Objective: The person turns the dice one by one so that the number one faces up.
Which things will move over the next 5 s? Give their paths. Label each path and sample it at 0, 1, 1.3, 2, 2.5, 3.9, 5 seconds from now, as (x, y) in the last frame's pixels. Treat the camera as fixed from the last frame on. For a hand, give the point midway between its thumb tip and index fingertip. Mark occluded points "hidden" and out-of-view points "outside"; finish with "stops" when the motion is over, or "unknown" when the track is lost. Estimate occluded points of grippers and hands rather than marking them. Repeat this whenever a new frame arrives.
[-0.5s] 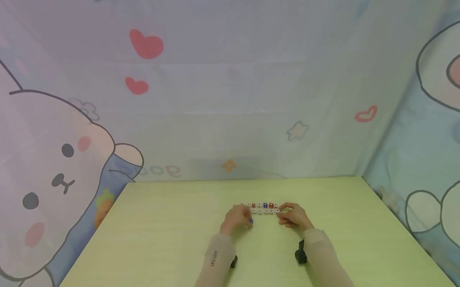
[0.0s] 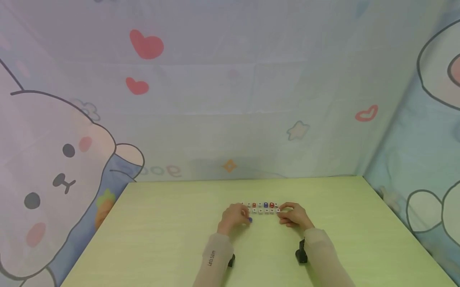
blue die: (250, 219) (244, 219) (243, 219) (242, 219) hidden hidden (239, 220)

